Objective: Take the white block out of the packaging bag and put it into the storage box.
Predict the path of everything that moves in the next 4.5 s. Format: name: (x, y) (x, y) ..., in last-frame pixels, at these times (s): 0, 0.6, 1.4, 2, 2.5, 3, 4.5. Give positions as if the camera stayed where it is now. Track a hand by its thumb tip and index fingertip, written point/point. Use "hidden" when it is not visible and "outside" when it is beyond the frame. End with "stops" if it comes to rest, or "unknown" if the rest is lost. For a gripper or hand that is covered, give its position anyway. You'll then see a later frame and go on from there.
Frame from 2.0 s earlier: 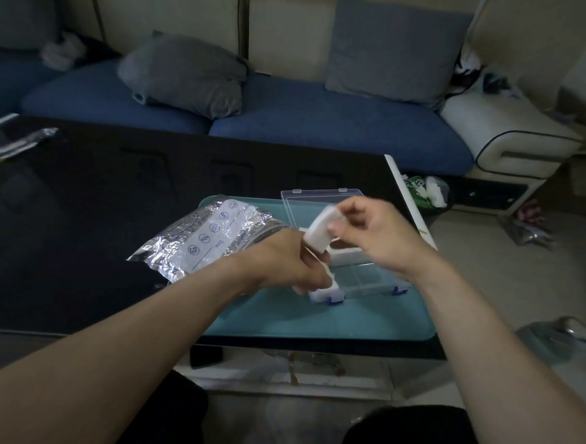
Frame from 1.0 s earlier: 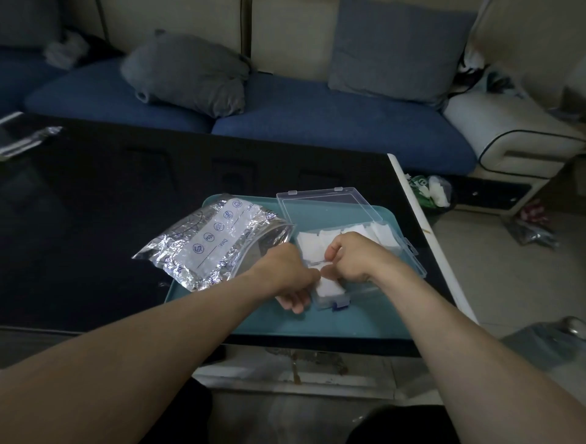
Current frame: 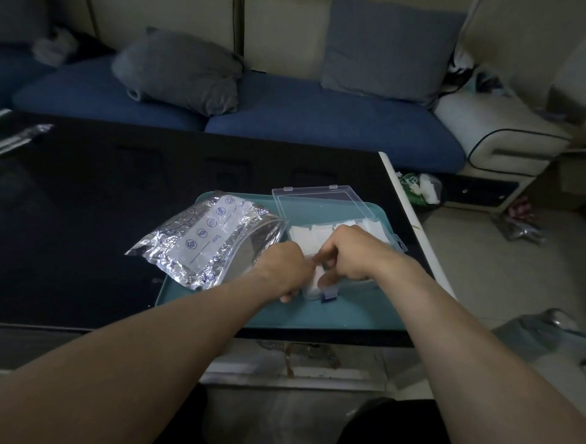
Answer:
stack of white square pads: (316, 282) (317, 280) (301, 271) stops
silver foil packaging bag: (207, 238) (207, 238) (215, 239) (213, 243) (214, 245) (219, 241) (204, 247)
stack of white square pads: hidden hidden (243, 253) (241, 262) (241, 261) (246, 248) (255, 264)
left hand: (305, 261)/(296, 284) (305, 279)/(293, 291) (219, 226)/(212, 232) (213, 228)/(211, 235) (213, 222)/(211, 234) (214, 225)/(213, 229) (246, 230)/(232, 231)
right hand: (318, 286)/(311, 265) (315, 287)/(309, 264) (246, 270)/(247, 233) (230, 248)/(240, 249) (233, 252)/(241, 247) (255, 256)/(256, 238) (273, 260)/(259, 243)

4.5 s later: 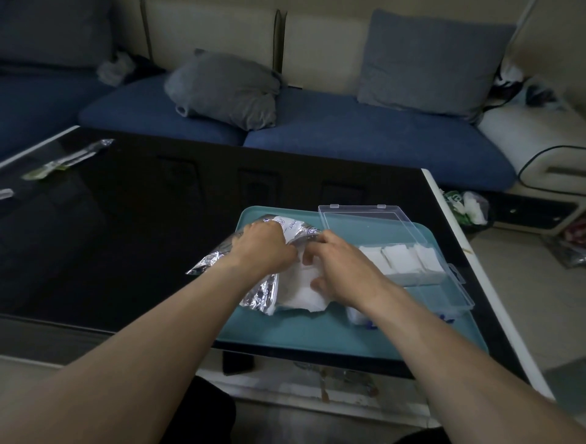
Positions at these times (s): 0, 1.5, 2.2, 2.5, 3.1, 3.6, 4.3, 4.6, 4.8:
silver foil packaging bag: (254, 263) (265, 248) stops
stack of white square pads: (300, 282) (338, 218) (340, 228) (337, 231) (345, 231) (334, 235) (335, 234) (350, 246) (348, 239)
left hand: (292, 246)/(276, 247) (330, 205)/(348, 207) (343, 220)/(332, 222) (336, 222)/(323, 223) (331, 224)/(336, 230) (330, 219)/(345, 224) (316, 217)/(329, 220) (341, 223)/(352, 238) (348, 236)/(358, 234)
right hand: (319, 280)/(305, 260) (361, 215)/(371, 206) (352, 233)/(361, 209) (363, 234)/(376, 220) (358, 225)/(369, 219) (319, 251)/(334, 230) (329, 243)/(339, 239) (337, 252)/(351, 218) (339, 243)/(355, 226)

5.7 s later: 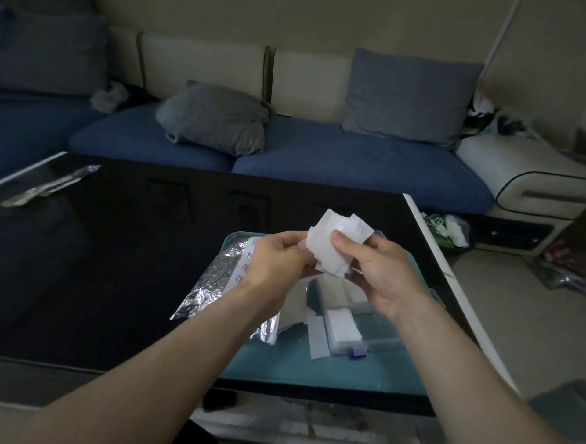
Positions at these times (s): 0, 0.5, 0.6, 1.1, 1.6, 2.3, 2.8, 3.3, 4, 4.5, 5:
stack of white square pads: (335, 242) (317, 268) (314, 268) (308, 274) (310, 277) (313, 275) (307, 277) (318, 261) (302, 263) (310, 291) (324, 269)
left hand: (318, 253)/(322, 242) (327, 237)/(352, 255) (327, 241)/(351, 253) (329, 240)/(348, 267) (315, 229)/(355, 279) (319, 239)/(341, 271) (315, 227)/(346, 276) (322, 244)/(331, 258) (311, 234)/(339, 264) (313, 231)/(351, 272) (316, 245)/(343, 268)
right hand: (334, 233)/(338, 226) (323, 244)/(321, 247) (323, 245)/(323, 237) (320, 260)/(326, 229) (307, 287)/(320, 253) (332, 269)/(329, 267) (313, 273)/(322, 259) (340, 257)/(345, 250) (360, 220)/(365, 215) (306, 296)/(308, 266) (352, 259)/(349, 244)

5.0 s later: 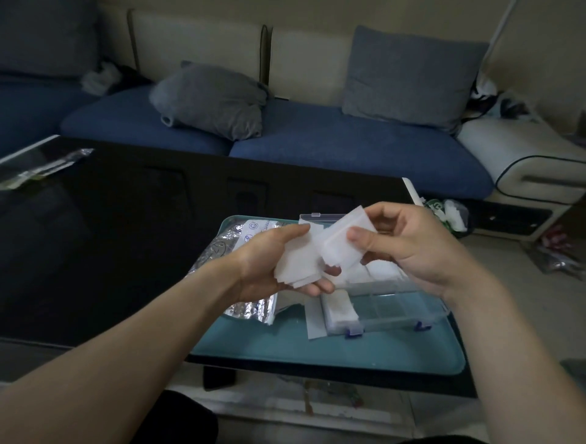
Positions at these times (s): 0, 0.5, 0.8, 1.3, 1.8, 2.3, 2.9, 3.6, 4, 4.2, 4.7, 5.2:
stack of white square pads: (320, 249) (314, 245) (312, 240) (327, 248) (337, 244) (329, 254) (328, 252) (325, 245) (320, 245) (312, 246) (315, 254) (330, 271)
left hand: (312, 226)/(339, 249) (306, 220)/(333, 233) (300, 225)/(323, 227) (326, 256)/(323, 248) (324, 279)/(339, 258) (327, 238)/(333, 249) (322, 233)/(324, 245) (312, 224)/(309, 236) (313, 225)/(310, 238) (303, 229)/(307, 235) (306, 237)/(311, 250) (314, 253)/(305, 258)
right hand: (348, 238)/(346, 224) (314, 251)/(324, 238) (322, 242)/(334, 233) (327, 250)/(338, 231) (350, 233)/(353, 221) (342, 257)/(348, 229) (328, 246)/(332, 244) (330, 241)/(335, 238) (316, 249)/(332, 236) (310, 249)/(328, 227) (311, 259)/(315, 233) (336, 270)/(340, 246)

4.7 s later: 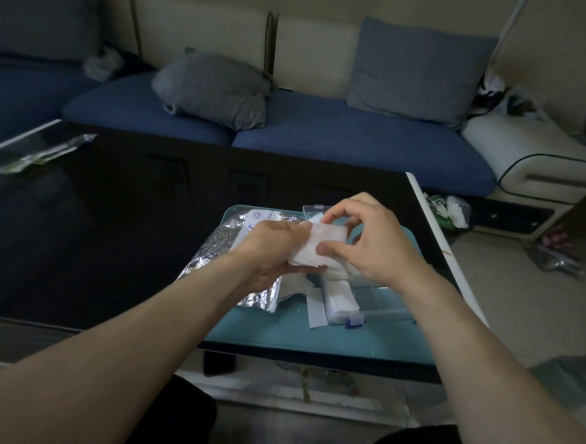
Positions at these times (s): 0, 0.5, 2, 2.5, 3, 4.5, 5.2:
stack of white square pads: (319, 244) (334, 261) (316, 246) (330, 234) (333, 259) (314, 248) (322, 238)
left hand: (310, 227)/(315, 240) (317, 244)/(309, 248) (309, 218)/(322, 223) (310, 216)/(319, 211) (322, 236)/(324, 233) (337, 220)/(358, 234) (352, 239)/(363, 240)
right hand: (315, 249)/(320, 223) (340, 259)/(345, 236) (314, 239)/(327, 229) (340, 227)/(334, 215) (343, 255)/(337, 233) (322, 236)/(330, 185) (308, 276)/(310, 214)

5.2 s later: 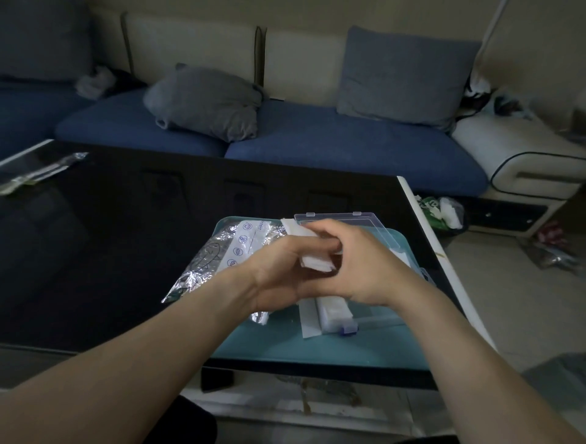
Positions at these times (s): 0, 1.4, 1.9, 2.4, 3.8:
stack of white square pads: (309, 247) (312, 259) (342, 289) (389, 249) (359, 304)
left hand: (338, 247)/(351, 248) (341, 273)/(350, 266) (354, 330)/(362, 317) (344, 295)/(351, 289) (314, 231)/(315, 239)
right hand: (297, 286)/(297, 224) (291, 301)/(297, 201) (344, 294)/(332, 275) (389, 241)/(386, 236) (382, 300)/(355, 313)

